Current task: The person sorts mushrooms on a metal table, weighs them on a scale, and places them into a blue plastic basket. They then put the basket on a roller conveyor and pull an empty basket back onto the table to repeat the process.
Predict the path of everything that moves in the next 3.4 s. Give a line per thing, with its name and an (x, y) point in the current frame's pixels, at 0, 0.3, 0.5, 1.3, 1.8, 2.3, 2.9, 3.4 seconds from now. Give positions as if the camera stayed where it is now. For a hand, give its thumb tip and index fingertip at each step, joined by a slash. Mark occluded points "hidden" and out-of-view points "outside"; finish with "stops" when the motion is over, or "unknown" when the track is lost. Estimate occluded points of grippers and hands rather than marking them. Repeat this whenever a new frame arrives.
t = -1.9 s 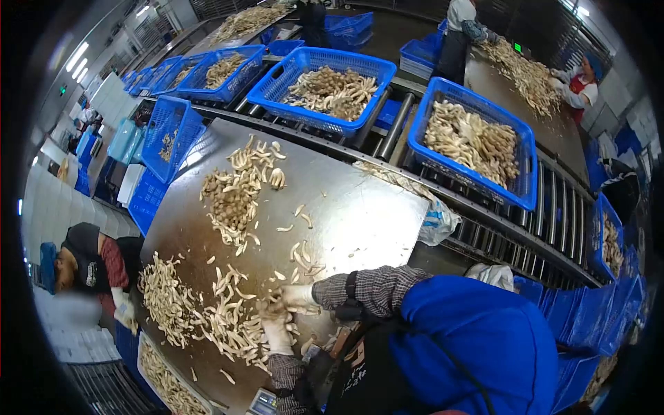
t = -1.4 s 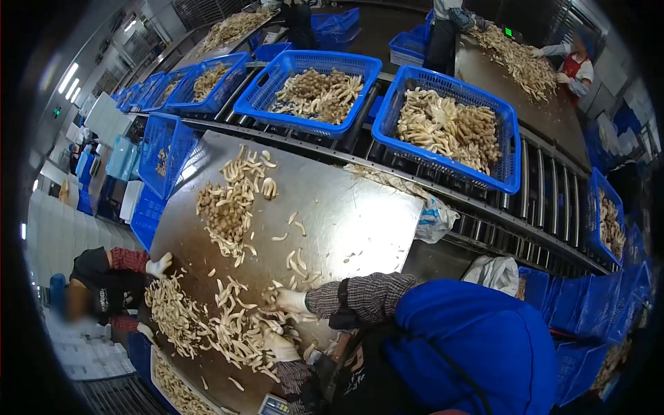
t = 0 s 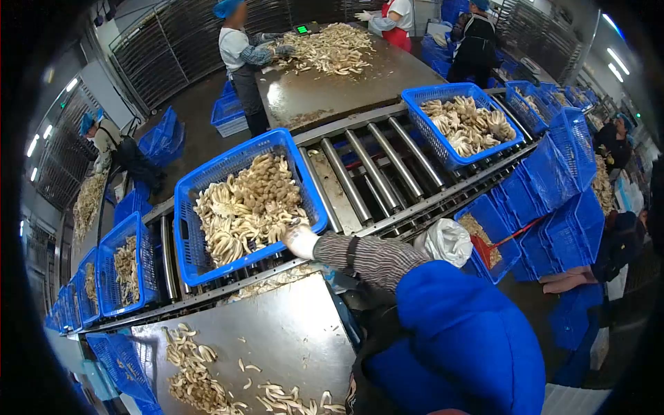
blue plastic basket: hidden hidden (170, 335) (197, 408) outside outside outside (509, 278)

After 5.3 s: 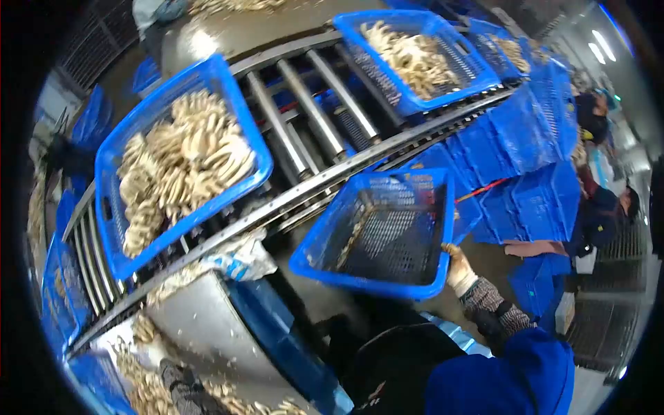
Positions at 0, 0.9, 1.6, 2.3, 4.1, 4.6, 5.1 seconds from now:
blue plastic basket: (379, 232) (375, 167) hidden hidden hidden hidden hidden
left hand: (152, 333)/(135, 335) (197, 363)/(177, 372) outside/(227, 412) outside outside outside outside
right hand: (443, 245)/(441, 247) (393, 202)/(389, 200) (292, 319)/(284, 316) outside (336, 313)/(336, 306) outside outside

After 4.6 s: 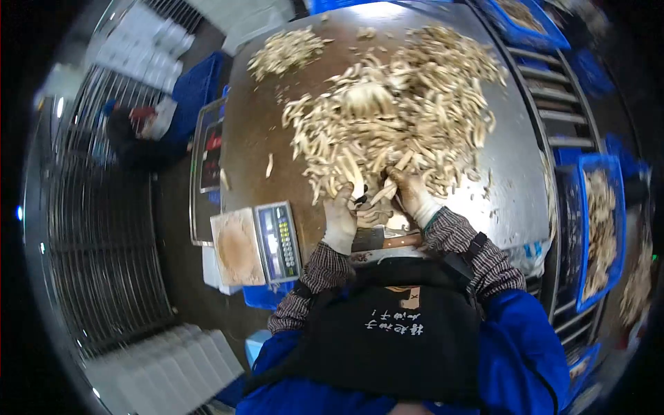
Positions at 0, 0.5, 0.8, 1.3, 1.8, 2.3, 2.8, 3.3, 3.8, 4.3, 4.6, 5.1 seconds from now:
left hand: (353, 188)/(349, 178) (336, 190)/(328, 179) (318, 184)/(319, 178) (305, 188)/(304, 185) (298, 187)/(305, 189) (313, 170)/(309, 164) (309, 186)/(312, 184) (313, 174)/(308, 165) (340, 206)/(326, 190) (333, 205)/(328, 197) (335, 193)/(329, 185) (313, 187)/(299, 177)
right hand: (386, 171)/(381, 175) (354, 183)/(350, 179) (355, 170)/(356, 173) (351, 155)/(350, 146) (322, 150)/(322, 136) (320, 157)/(321, 162) (316, 181)/(314, 171) (321, 170)/(329, 166) (323, 179)/(319, 170) (308, 206)/(304, 187) (341, 184)/(344, 176) (342, 173)/(338, 152)

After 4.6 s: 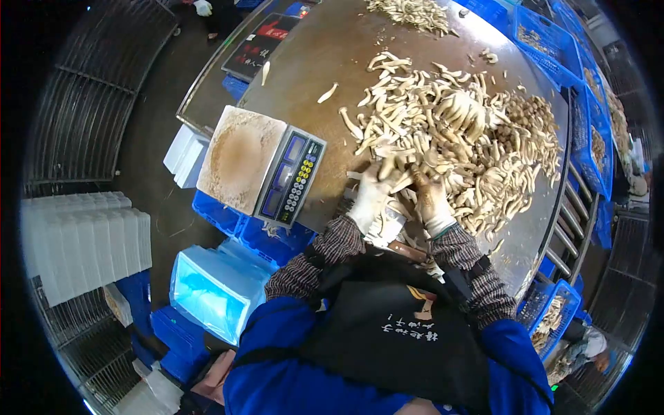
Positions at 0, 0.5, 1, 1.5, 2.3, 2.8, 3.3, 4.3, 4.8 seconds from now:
cluster of pale mushrooms: hidden hidden hidden (424, 162) (393, 146) (401, 150) (390, 140) (391, 147) (392, 146)
left hand: (396, 175)/(395, 163) (379, 154)/(369, 133) (376, 168)/(371, 149) (431, 174)/(424, 146) (404, 154)/(407, 146) (410, 158)/(408, 148) (395, 147)/(403, 138) (387, 143)/(400, 137) (405, 160)/(405, 148)
right hand: (411, 174)/(414, 165) (417, 163)/(423, 140) (447, 155)/(450, 128) (439, 166)/(431, 150) (422, 165)/(426, 158) (416, 172)/(421, 155) (422, 170)/(422, 165) (423, 166)/(429, 153) (426, 164)/(420, 156)

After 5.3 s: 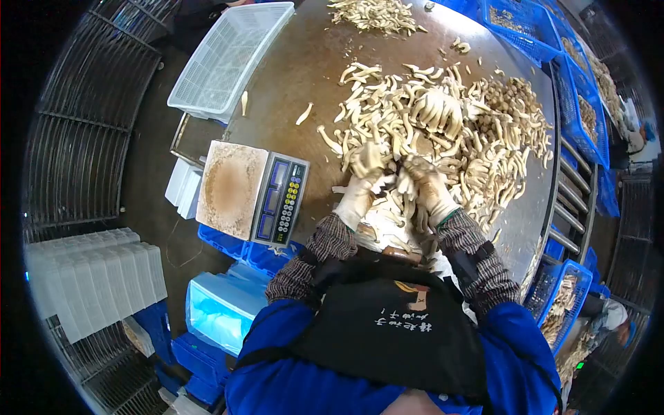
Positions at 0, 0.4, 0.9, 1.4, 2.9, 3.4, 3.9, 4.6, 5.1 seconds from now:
digital weighing scale: (252, 194) (252, 194) (252, 194) (252, 194) (252, 194) (232, 214) (246, 270) (248, 238) (245, 238)
cluster of pale mushrooms: (367, 161) (376, 151) hidden hidden hidden hidden hidden hidden hidden
left hand: (383, 170)/(387, 162) (390, 165)/(390, 153) (377, 157)/(379, 150) (353, 149)/(353, 141) (271, 267)/(266, 270) (210, 246)/(215, 239) (219, 275)/(219, 278) (240, 251)/(238, 255) (249, 251)/(241, 261)
right hand: (406, 166)/(400, 162) (404, 159)/(400, 160) (392, 149)/(389, 150) (419, 129)/(419, 126) (327, 197)/(326, 176) (228, 185)/(240, 177) (266, 248)/(267, 244) (248, 225)/(253, 217) (260, 230)/(265, 220)

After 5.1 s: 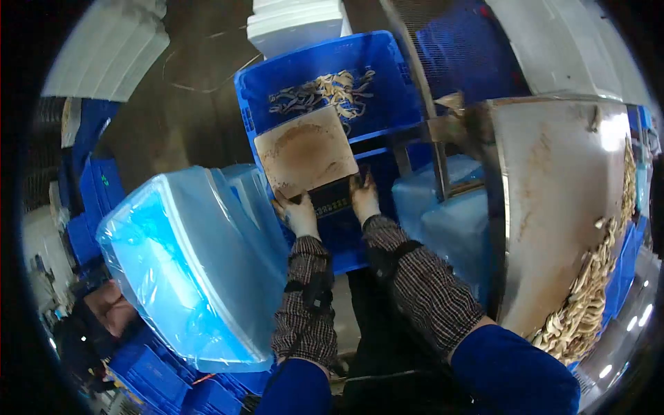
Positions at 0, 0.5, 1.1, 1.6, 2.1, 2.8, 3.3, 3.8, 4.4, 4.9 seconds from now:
digital weighing scale: (309, 161) (353, 194) (353, 194) (353, 194) (353, 194) (353, 194) (353, 194) (353, 194) (353, 194) hidden
left hand: (303, 193)/(274, 192) (479, 336)/(466, 307) (545, 363)/(562, 347) (586, 295)/(597, 281) (601, 302)/(600, 285) (580, 364)/(577, 342) (586, 347)/(587, 328) (592, 308)/(587, 304) (578, 346)/(581, 333) (564, 337)/(570, 328)
right hand: (349, 182)/(363, 173) (482, 396)/(480, 373) (538, 384)/(554, 372) (580, 335)/(587, 320) (587, 361)/(593, 348) (562, 358)/(575, 348) (578, 343)/(580, 329) (533, 375)/(541, 362) (576, 359)/(580, 346) (496, 413)/(517, 403)

